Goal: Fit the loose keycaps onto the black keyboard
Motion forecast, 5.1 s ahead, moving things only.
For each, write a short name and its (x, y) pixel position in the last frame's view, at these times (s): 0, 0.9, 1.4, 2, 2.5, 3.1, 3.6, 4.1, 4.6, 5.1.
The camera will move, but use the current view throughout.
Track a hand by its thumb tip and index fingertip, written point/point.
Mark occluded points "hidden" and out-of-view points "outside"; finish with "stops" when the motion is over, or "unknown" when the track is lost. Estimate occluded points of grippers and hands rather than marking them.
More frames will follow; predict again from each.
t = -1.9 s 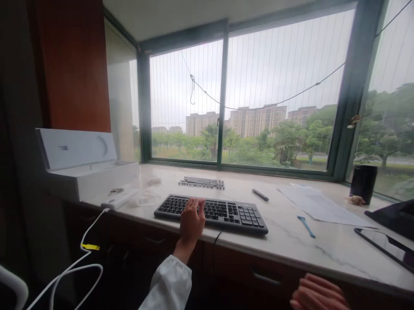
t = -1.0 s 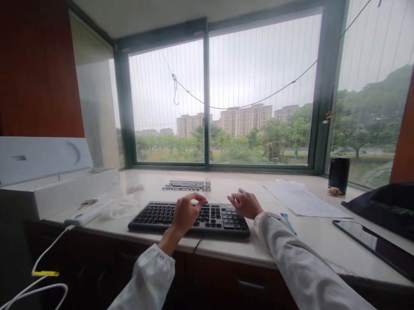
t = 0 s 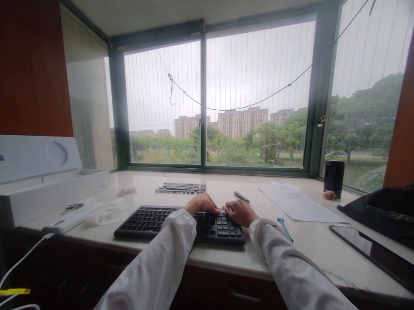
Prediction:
left hand: (219, 214)/(217, 211) (219, 214)/(217, 211) (219, 215)/(217, 212) (219, 215)/(219, 213) (220, 215)/(218, 212) (220, 215)/(217, 212) (217, 214)/(219, 218) (217, 214)/(218, 220) stops
right hand: (224, 207)/(230, 214) (224, 206)/(229, 214) (223, 207)/(229, 215) (224, 208)/(229, 215) (221, 209)/(224, 212) (220, 213)/(221, 214) stops

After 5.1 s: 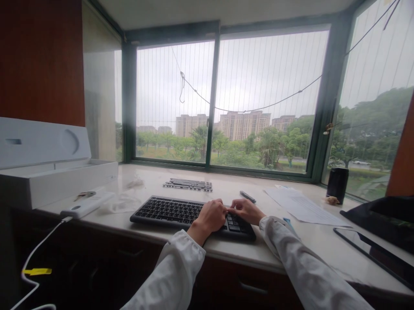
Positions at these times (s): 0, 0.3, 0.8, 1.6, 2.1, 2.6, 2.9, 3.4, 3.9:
small dark keycap: hidden hidden hidden hidden hidden hidden (213, 186) (222, 213) (222, 227)
right hand: (227, 210)/(232, 213) (228, 211)/(232, 214) (237, 208)/(229, 210) (239, 204)/(234, 208) (241, 201)/(239, 205) stops

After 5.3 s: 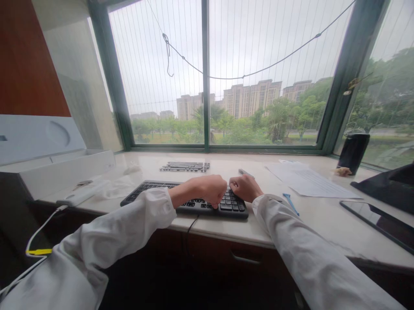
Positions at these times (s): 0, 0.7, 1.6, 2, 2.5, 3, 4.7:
small dark keycap: hidden hidden hidden hidden hidden (205, 168) (209, 204)
left hand: (214, 205)/(216, 205) (214, 205)/(217, 205) (213, 205)/(216, 202) (198, 170)/(199, 171) (204, 171)/(204, 169) (205, 171)/(204, 170) (207, 205)/(206, 208)

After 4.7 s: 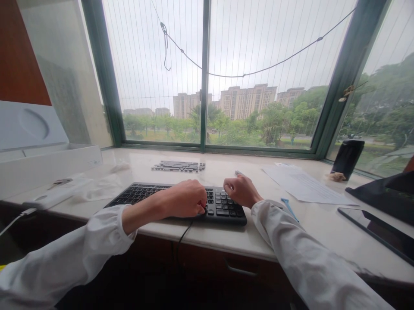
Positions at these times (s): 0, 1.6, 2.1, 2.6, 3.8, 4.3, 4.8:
left hand: (202, 210)/(201, 214) (203, 212)/(210, 213) (202, 211)/(208, 216) (202, 210)/(210, 213) (200, 208)/(209, 215) stops

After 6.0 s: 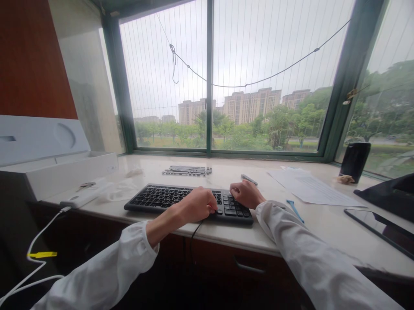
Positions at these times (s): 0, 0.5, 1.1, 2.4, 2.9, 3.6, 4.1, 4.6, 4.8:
small dark keycap: hidden hidden hidden (207, 172) (206, 209) stops
left hand: (209, 209)/(217, 213) (211, 209)/(218, 212) (216, 209)/(215, 209) (208, 175)/(208, 174) (207, 209)/(209, 206) (208, 212)/(210, 209) stops

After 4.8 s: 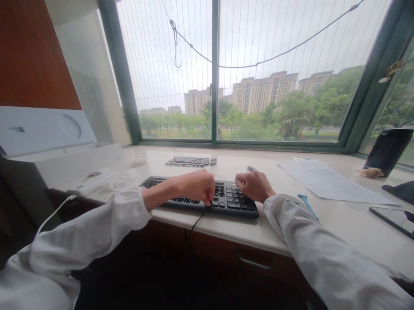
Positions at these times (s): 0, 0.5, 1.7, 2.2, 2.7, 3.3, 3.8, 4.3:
left hand: (207, 203)/(212, 204) (206, 199)/(211, 205) (203, 198)/(210, 206) (206, 198)/(209, 204) (206, 197)/(210, 204) (205, 200)/(211, 204) (208, 168)/(209, 169) (212, 166)/(213, 163)

